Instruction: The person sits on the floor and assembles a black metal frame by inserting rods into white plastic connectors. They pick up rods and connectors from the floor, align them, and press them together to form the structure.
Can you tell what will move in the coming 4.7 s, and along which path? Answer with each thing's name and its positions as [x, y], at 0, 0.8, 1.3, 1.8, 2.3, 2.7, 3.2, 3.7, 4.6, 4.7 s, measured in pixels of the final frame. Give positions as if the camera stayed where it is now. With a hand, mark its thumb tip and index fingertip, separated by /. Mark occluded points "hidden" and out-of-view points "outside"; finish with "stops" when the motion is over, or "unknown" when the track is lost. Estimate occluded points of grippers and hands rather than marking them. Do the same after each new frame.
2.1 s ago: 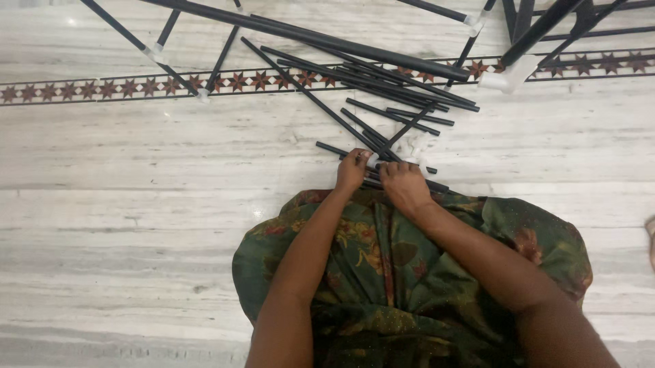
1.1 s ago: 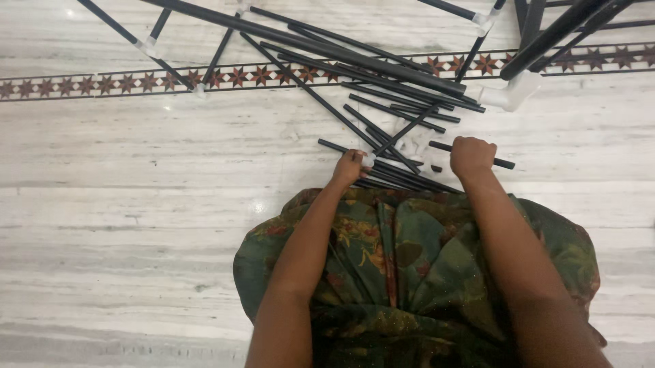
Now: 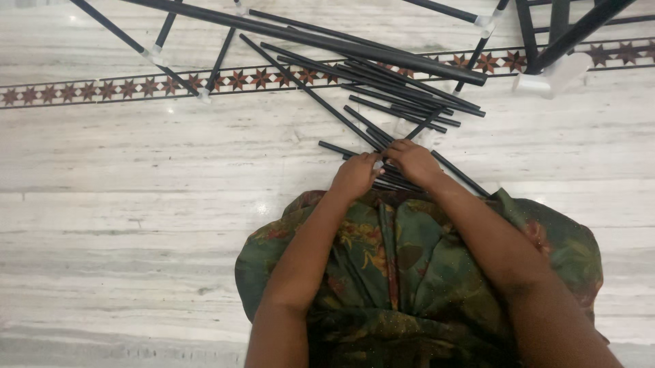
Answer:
white plastic connector: [378, 166] [351, 154] [367, 153] [367, 155] [372, 155] [372, 154] [372, 154] hidden hidden hidden
handful of white plastic connectors: [419, 145] [419, 145] [419, 145] [419, 145] [419, 145] [421, 144] [418, 147] [417, 155] [470, 138] [494, 147]
left hand: [380, 170]/[376, 158] [346, 174]/[351, 162] [376, 153]/[369, 146] [372, 156]/[375, 148] [381, 160]/[382, 147] [379, 162]/[380, 147] [377, 164]/[378, 148] [373, 167]/[373, 152] [373, 169]/[373, 155] [375, 169]/[377, 156]
right hand: [391, 163]/[385, 154] [393, 161]/[388, 152] [384, 167]/[376, 153] [446, 172]/[455, 159] [418, 152]/[430, 131] [421, 143]/[421, 132] [414, 156]/[416, 142] [418, 175]/[410, 150] [471, 150]/[466, 137] [494, 148]/[484, 140]

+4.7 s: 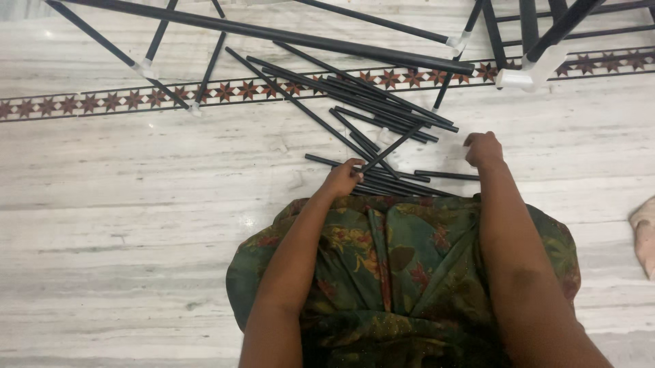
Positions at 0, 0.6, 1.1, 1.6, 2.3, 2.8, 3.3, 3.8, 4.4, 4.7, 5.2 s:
black rod frame with white joints: [302, 39] [311, 36] [321, 45] stops
short black rod: [391, 148] [405, 161] [421, 162] stops
white plastic connector: hidden hidden hidden hidden hidden [260, 141] [280, 148] [298, 136] [370, 157] [363, 159] [371, 160]
handful of white plastic connectors: [473, 151] [505, 147] stops
small bunch of white plastic connectors: [386, 137] [386, 137] [386, 137] [394, 143] [397, 125] [444, 138] [479, 148] [493, 145] [514, 141] stops
white plastic connector: hidden hidden hidden hidden hidden hidden hidden hidden [385, 161] [420, 144] hidden
left hand: [362, 175]/[363, 163] [383, 198]/[388, 176] [382, 199]/[382, 180] [340, 164]/[334, 146] [308, 182]/[287, 172] [263, 140]/[262, 136] [285, 146]/[276, 142] [306, 136]/[302, 132] [374, 151]/[373, 146] [368, 158]/[365, 152] [380, 161]/[374, 148]
right hand: [473, 153]/[464, 145] [411, 141]/[406, 130] [388, 164]/[378, 138] [393, 161]/[387, 150] [394, 141]/[392, 122] [507, 129]/[504, 119] [486, 161]/[473, 143] [473, 152]/[470, 144] [381, 177]/[378, 144] [423, 159]/[412, 134] [503, 154]/[498, 144]

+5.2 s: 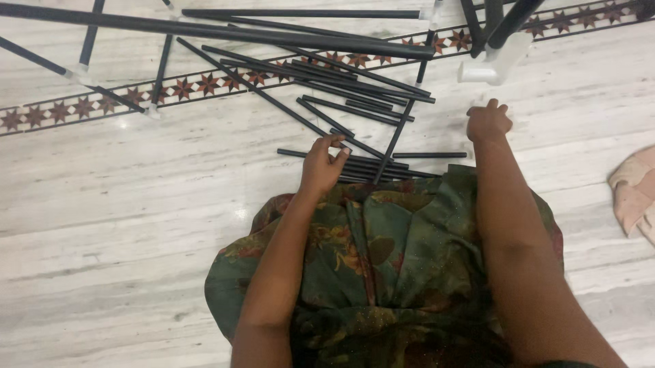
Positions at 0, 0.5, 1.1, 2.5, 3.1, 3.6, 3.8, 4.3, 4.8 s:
black rod frame with white joints: [261, 36] [261, 36] [261, 36] [219, 28] [176, 81] [139, 77] [142, 85] [118, 88] [136, 102]
short black rod: [391, 146] [391, 146] [391, 146] [339, 163] [359, 169] [347, 187] [344, 185] hidden hidden
white plastic connector: hidden hidden hidden hidden [356, 129] [342, 155] [339, 158] [329, 171] [338, 154]
left hand: [347, 150]/[341, 137] [345, 152]/[339, 137] [343, 180]/[335, 164] [302, 177]/[301, 179] [345, 119]/[345, 114] [330, 126]/[341, 122] [329, 124]/[333, 127] [314, 117]/[314, 128] [343, 153]/[340, 133]
right hand: [476, 128]/[470, 117] [470, 136]/[472, 133] [430, 153]/[430, 141] [411, 85]/[418, 54] [365, 132]/[366, 114] [346, 156]/[346, 144] [345, 158]/[341, 139] [335, 170]/[337, 158] [345, 150]/[344, 135]

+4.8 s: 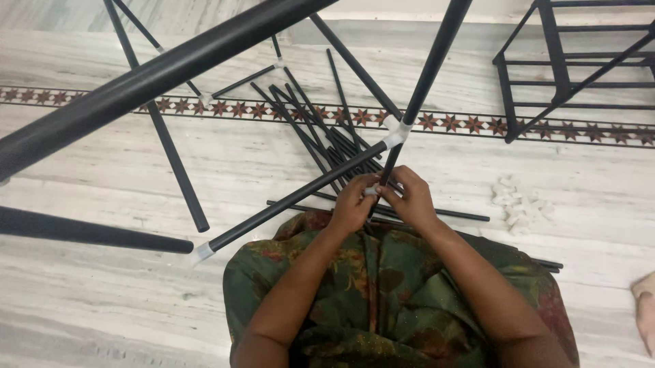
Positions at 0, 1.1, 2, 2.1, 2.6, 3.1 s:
black rod frame with white joints: [241, 102] [254, 107] [261, 140] [267, 144] [264, 159] [256, 150]
white plastic connector: [372, 191] [389, 200] [309, 172] [306, 174] [297, 164] [278, 151]
left hand: [376, 192]/[377, 174] [403, 205]/[398, 180] [322, 171]/[315, 166] [319, 169]/[314, 165] [301, 163]/[299, 159] [270, 147]/[279, 139]
right hand: [380, 188]/[382, 175] [402, 166]/[387, 183] [402, 166]/[390, 168] [401, 171]/[389, 173] [387, 207]/[401, 206] [360, 215]/[355, 214]

